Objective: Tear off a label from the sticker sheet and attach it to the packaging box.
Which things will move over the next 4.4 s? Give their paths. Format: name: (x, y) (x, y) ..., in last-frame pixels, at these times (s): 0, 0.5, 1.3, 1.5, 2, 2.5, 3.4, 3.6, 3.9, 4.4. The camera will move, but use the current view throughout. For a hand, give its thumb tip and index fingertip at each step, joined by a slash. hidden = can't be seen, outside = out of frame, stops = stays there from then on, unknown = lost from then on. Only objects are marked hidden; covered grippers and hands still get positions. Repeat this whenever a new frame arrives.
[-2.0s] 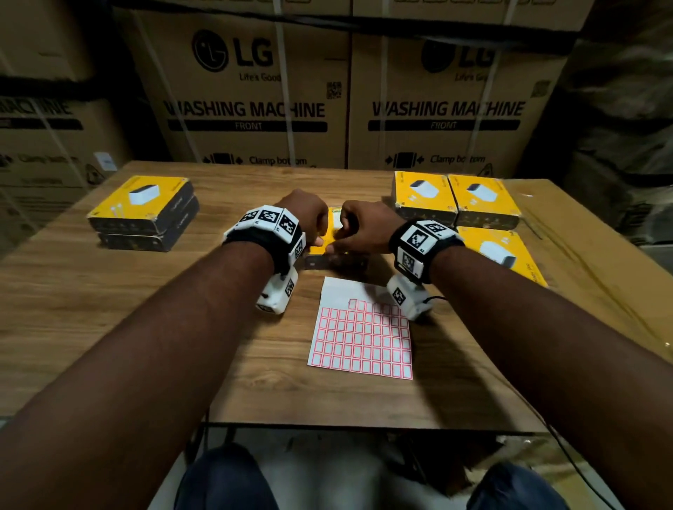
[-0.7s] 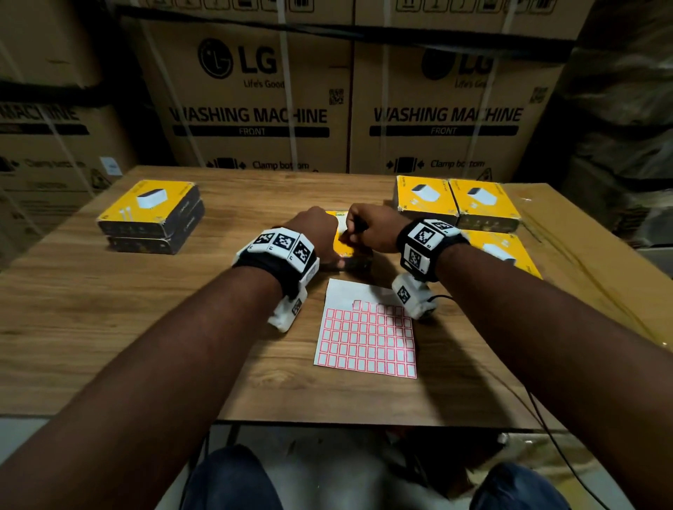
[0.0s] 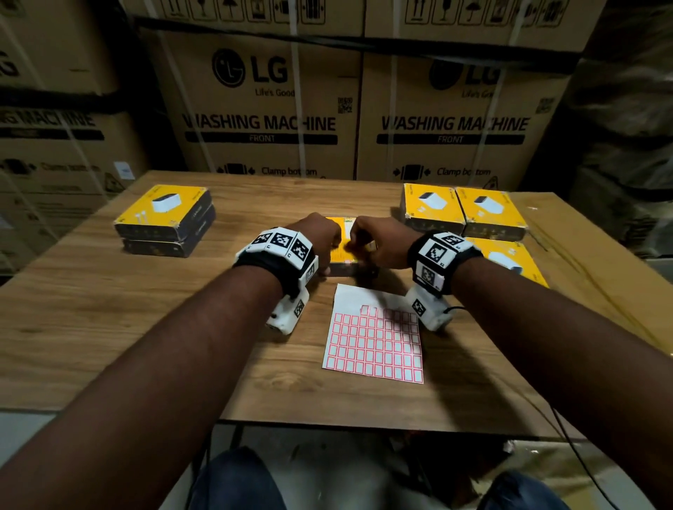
red and white sticker sheet: (374, 334) (374, 334) (374, 334) (374, 334) (374, 334) (374, 334) (398, 352) (394, 349) stops
left hand: (327, 277)/(335, 244) (334, 279)/(339, 261) (313, 261)/(307, 236) (328, 278)/(317, 267) (323, 274)/(329, 245) (340, 281)/(340, 258) (363, 304)/(364, 291) (363, 311)/(366, 283) stops
right hand: (360, 260)/(354, 241) (376, 261)/(371, 232) (361, 276)/(349, 240) (378, 253)/(357, 242) (346, 270)/(351, 245) (361, 255)/(352, 244) (385, 314)/(374, 307) (380, 308)/(375, 302) (381, 306)/(375, 307) (381, 302)/(374, 292)

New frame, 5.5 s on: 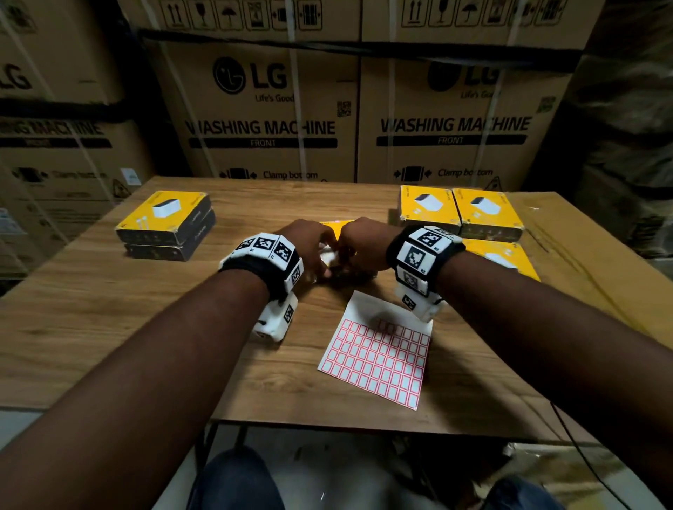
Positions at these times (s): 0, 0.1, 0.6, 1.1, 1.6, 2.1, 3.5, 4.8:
left hand: (326, 277)/(334, 246) (326, 278)/(335, 247) (325, 278)/(334, 245) (325, 277)/(335, 246) (327, 276)/(332, 245) (325, 275)/(332, 245) (338, 263)/(331, 248) (353, 267)/(334, 247)
right hand: (348, 259)/(345, 256) (347, 260)/(345, 255) (348, 257)/(344, 253) (340, 267)/(333, 250) (353, 263)/(348, 259) (344, 270)/(352, 257) (346, 271)/(356, 257) (362, 277)/(354, 249)

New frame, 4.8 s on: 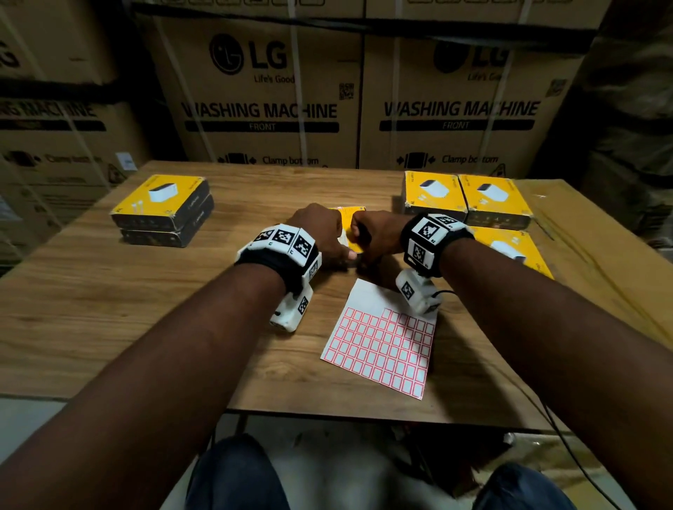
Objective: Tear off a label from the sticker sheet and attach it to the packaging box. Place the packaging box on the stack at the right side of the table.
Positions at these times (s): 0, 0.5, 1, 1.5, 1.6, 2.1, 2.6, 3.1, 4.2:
yellow packaging box: (348, 231) (339, 234) (345, 233) (345, 235) (344, 235) (351, 208) (396, 195) (463, 226) (523, 244)
left hand: (356, 254)/(336, 234) (322, 268)/(334, 231) (348, 248)/(336, 234) (336, 271)/(332, 233) (329, 278)/(328, 233) (325, 225)/(319, 200) (381, 211)/(362, 179) (437, 227)/(438, 233) (506, 270)/(504, 253)
right hand: (365, 265)/(357, 236) (345, 262)/(357, 237) (353, 262)/(359, 237) (386, 263)/(384, 226) (381, 266)/(379, 230) (379, 218)/(377, 197) (418, 167)/(415, 181) (453, 214)/(485, 217) (513, 238)/(544, 225)

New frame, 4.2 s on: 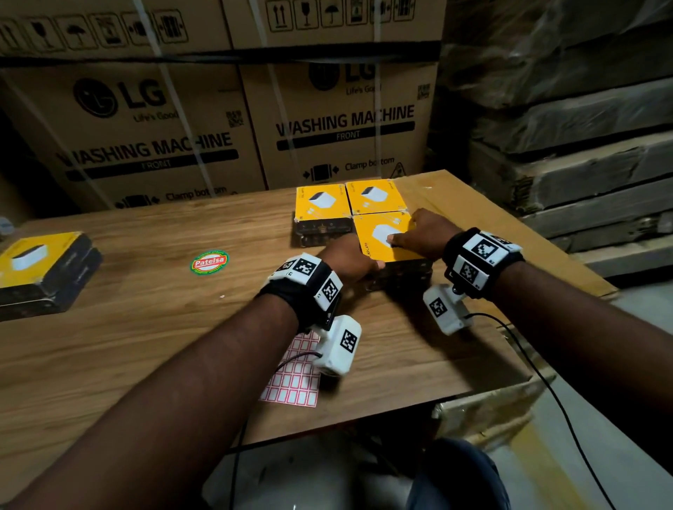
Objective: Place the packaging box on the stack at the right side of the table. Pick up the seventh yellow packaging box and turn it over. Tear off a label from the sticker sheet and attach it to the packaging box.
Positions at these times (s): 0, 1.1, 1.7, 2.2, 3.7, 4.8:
yellow packaging box: (32, 265) (32, 265) (32, 265) (27, 266) (227, 267) (212, 266)
red and white sticker sheet: (294, 368) (294, 368) (294, 368) (294, 368) (294, 368) (281, 357)
left hand: (383, 265)/(382, 249) (287, 253)/(271, 233) (49, 304)/(7, 276) (30, 307)/outside (206, 252)/(182, 238) (248, 311)/(245, 309)
right hand: (389, 234)/(415, 217) (314, 223)/(328, 194) (70, 285)/(84, 246) (32, 308)/(52, 261) (228, 250)/(245, 223) (269, 323)/(272, 299)

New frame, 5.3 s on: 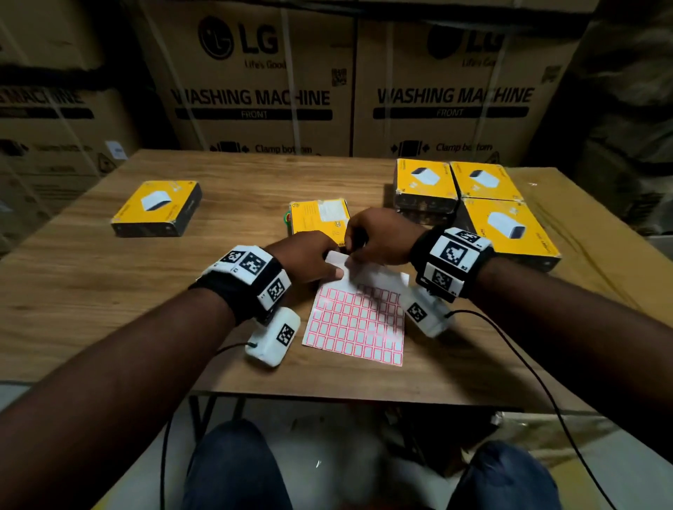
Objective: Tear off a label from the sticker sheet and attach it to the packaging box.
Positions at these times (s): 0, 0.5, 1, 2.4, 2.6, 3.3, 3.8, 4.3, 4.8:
red and white sticker sheet: (357, 312) (334, 284) (339, 280) (370, 325) (370, 325) (370, 325) (370, 325) (370, 323) (366, 318)
left hand: (339, 272)/(333, 270) (306, 246)/(309, 231) (302, 247)/(309, 221) (312, 259)/(315, 225) stops
right hand: (350, 261)/(350, 252) (331, 262)/(331, 242) (338, 257)/(336, 246) (337, 244)/(331, 240) (333, 241)/(324, 240) (330, 239)/(322, 239) (340, 282)/(334, 278) (338, 282)/(334, 281) (344, 282)/(328, 269)

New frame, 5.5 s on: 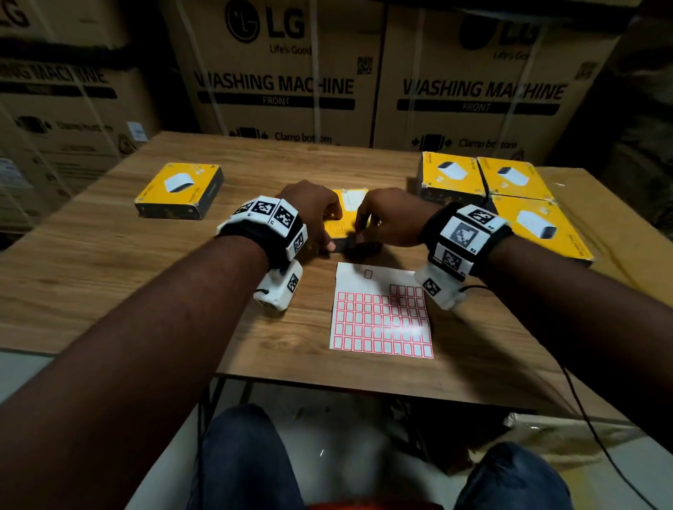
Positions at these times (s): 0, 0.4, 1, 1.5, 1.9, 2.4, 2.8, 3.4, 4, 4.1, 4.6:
left hand: (333, 250)/(338, 214) (323, 246)/(337, 208) (326, 248)/(335, 209) (327, 247)/(333, 212) (326, 248)/(336, 212) (362, 245)/(341, 212) (340, 249)/(339, 213) (360, 235)/(337, 215) (327, 212)/(336, 214) (323, 213)/(335, 214) (346, 230)/(339, 213)
right hand: (356, 235)/(355, 229) (355, 230)/(346, 229) (350, 234)/(347, 231) (342, 236)/(346, 229) (346, 243)/(354, 224) (371, 249)/(366, 222) (354, 245)/(363, 220) (364, 251)/(364, 216) (343, 232)/(361, 217) (346, 231)/(361, 216) (351, 224)/(358, 215)

